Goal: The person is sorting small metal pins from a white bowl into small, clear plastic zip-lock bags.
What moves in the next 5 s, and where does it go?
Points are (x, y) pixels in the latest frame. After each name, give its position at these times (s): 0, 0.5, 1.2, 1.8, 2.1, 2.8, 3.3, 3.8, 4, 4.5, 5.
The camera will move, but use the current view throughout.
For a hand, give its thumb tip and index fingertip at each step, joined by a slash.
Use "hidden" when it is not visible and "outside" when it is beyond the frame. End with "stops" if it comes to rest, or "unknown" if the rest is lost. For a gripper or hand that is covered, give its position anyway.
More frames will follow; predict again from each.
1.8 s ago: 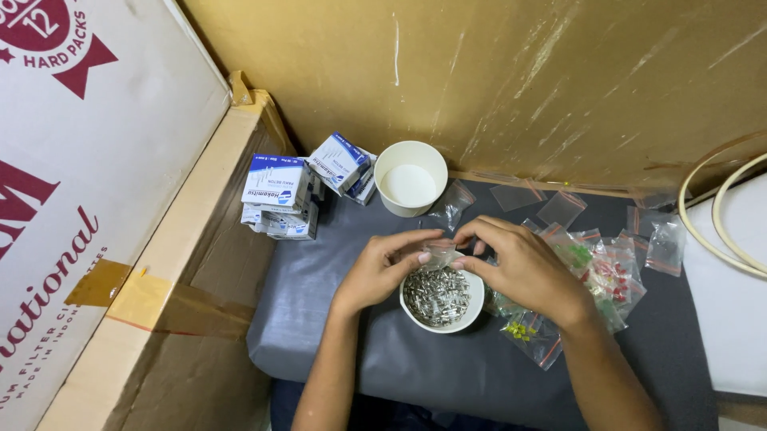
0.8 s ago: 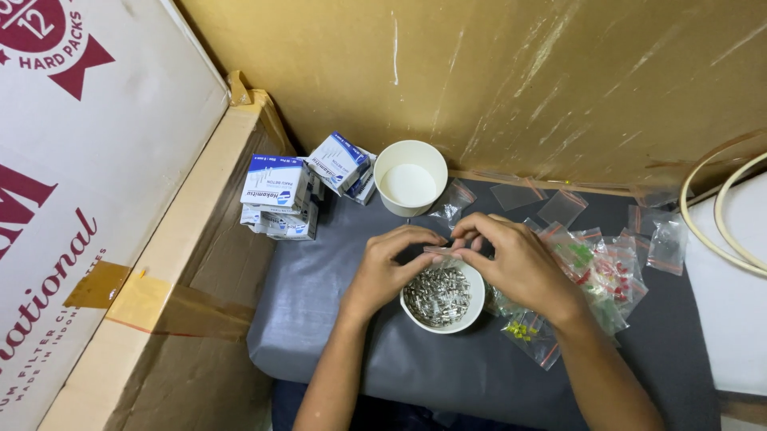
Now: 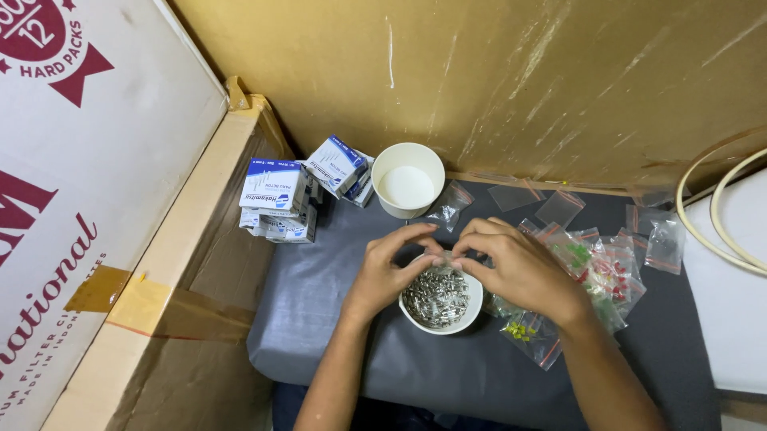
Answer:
left hand: (440, 259)/(439, 226) (434, 256)/(439, 229) (437, 258)/(441, 233) (436, 260)/(440, 230) (435, 258)/(440, 231) (439, 260)/(444, 242) (443, 260)/(444, 257) (440, 259)/(442, 259) (441, 262)/(443, 262) (443, 276)/(444, 274) (442, 275)/(444, 274)
right hand: (463, 262)/(454, 260) (465, 255)/(461, 257) (455, 259)/(454, 261) (453, 255)/(448, 259) (453, 257)/(449, 259) (459, 262)/(454, 265) (459, 259)/(455, 263) (459, 262)/(457, 262) (463, 264)/(460, 271) (465, 277)/(457, 279) (462, 271)/(451, 271)

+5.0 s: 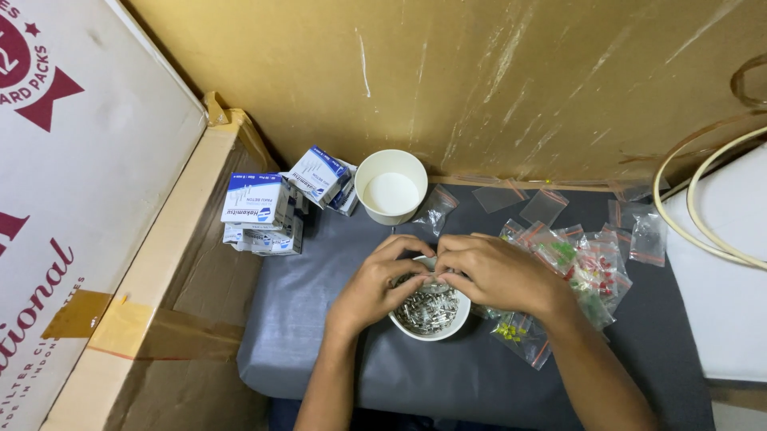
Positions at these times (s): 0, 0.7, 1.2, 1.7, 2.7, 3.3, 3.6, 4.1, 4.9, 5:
small clear zip-lock bag: (433, 284) (429, 280) (427, 280) (427, 277) (498, 290) (546, 293) (541, 298) (543, 302) (543, 325) (546, 326)
left hand: (427, 280)/(429, 279) (424, 275)/(421, 270) (422, 274)/(420, 271) (425, 274)/(420, 270) (493, 331)/(489, 287) (564, 326)/(554, 294) (542, 317)/(542, 288) (553, 313)/(558, 297) (548, 358)/(551, 335) (553, 355)/(555, 332)
right hand: (448, 275)/(437, 275) (444, 275)/(432, 267) (440, 271)/(431, 266) (441, 266)/(428, 262) (518, 300)/(515, 292) (570, 307)/(590, 279) (557, 306)/(580, 280) (561, 300)/(565, 285) (564, 325)/(568, 306) (568, 326)/(571, 307)

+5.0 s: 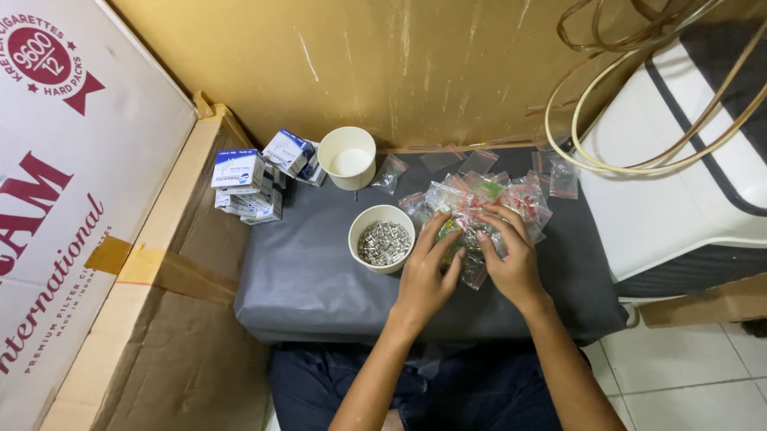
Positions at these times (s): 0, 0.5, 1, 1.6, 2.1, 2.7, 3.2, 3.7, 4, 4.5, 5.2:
small clear zip-lock bag: hidden (481, 187) (470, 193) (476, 210) (407, 237) (384, 239) (376, 222) (374, 210) (370, 208) (374, 213) (373, 220)
left hand: (464, 250)/(462, 231) (475, 207)/(476, 190) (464, 204)/(468, 186) (473, 216)/(470, 209) (418, 239)/(424, 220) (398, 243)/(397, 222) (383, 226)/(381, 213) (377, 210)/(373, 198) (372, 209)/(368, 197) (374, 215)/(371, 201) (383, 220)/(381, 207)
right hand: (479, 232)/(478, 216) (498, 204)/(497, 188) (476, 201)/(468, 185) (485, 214)/(485, 207) (430, 233)/(423, 233) (409, 242)/(392, 238) (403, 226)/(385, 226) (393, 243)/(389, 237) (393, 241)/(390, 241) (387, 225)/(379, 222) (380, 206)/(379, 203)

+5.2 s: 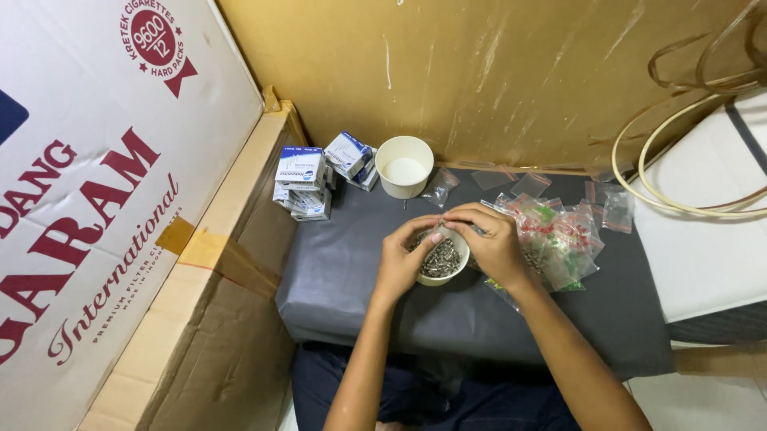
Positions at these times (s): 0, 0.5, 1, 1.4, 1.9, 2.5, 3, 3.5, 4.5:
right hand: (445, 222)/(444, 219) (446, 222)/(447, 220) (442, 213)/(436, 214) (449, 215)/(447, 210) (442, 220)/(443, 219) (444, 224)/(443, 223) (442, 227)/(443, 225) (455, 214)/(456, 209) (448, 218)/(447, 212)

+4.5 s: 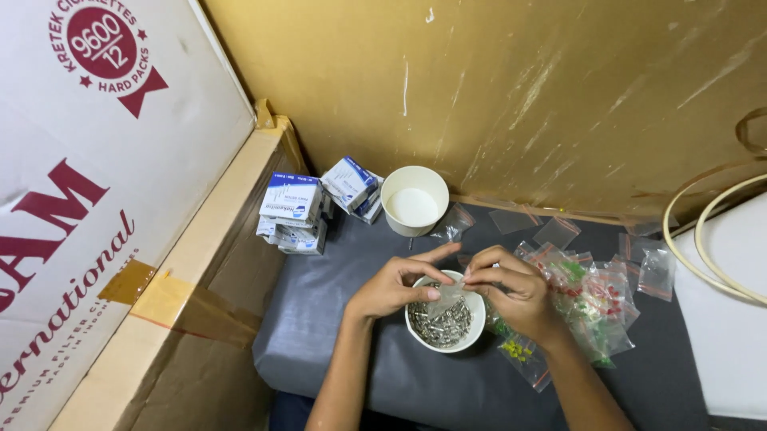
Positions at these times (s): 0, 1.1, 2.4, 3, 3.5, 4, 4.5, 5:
left hand: (441, 300)/(452, 282) (433, 283)/(441, 275) (439, 289)/(446, 276) (438, 290)/(443, 278) (437, 291)/(442, 278) (441, 293)/(447, 275) (436, 282)/(440, 270) (438, 284)/(442, 271)
right hand: (461, 285)/(462, 279) (452, 334)/(439, 328) (466, 284)/(455, 273) (466, 283)/(449, 261) (462, 284)/(465, 278) (462, 282)/(452, 276) (448, 331)/(447, 327) (452, 324)/(448, 331)

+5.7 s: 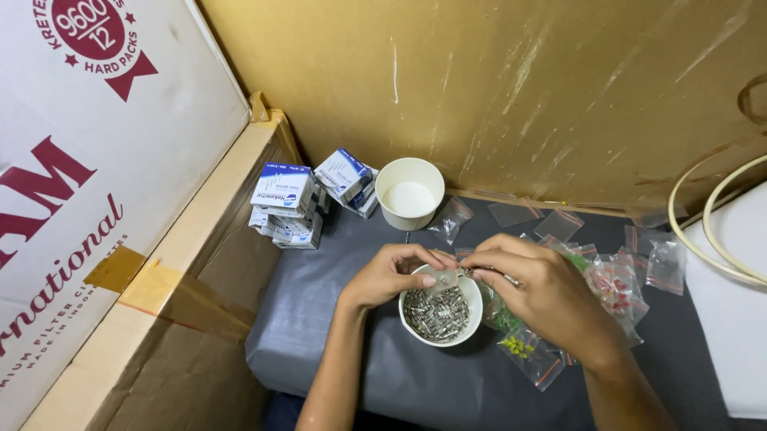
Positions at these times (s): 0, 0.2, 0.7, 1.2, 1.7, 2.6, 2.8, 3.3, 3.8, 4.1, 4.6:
small metal pin: (463, 272) (451, 276) (452, 286) hidden hidden hidden hidden hidden hidden hidden hidden
right hand: (475, 274)/(466, 265) (461, 276)/(451, 270) (462, 292)/(448, 282) (459, 275)/(447, 266) (455, 307)/(448, 296) (442, 323)/(442, 326) (441, 321)/(443, 322) (469, 275)/(455, 264) (460, 270)/(443, 259) (452, 276)/(440, 262) (452, 283)/(442, 266)

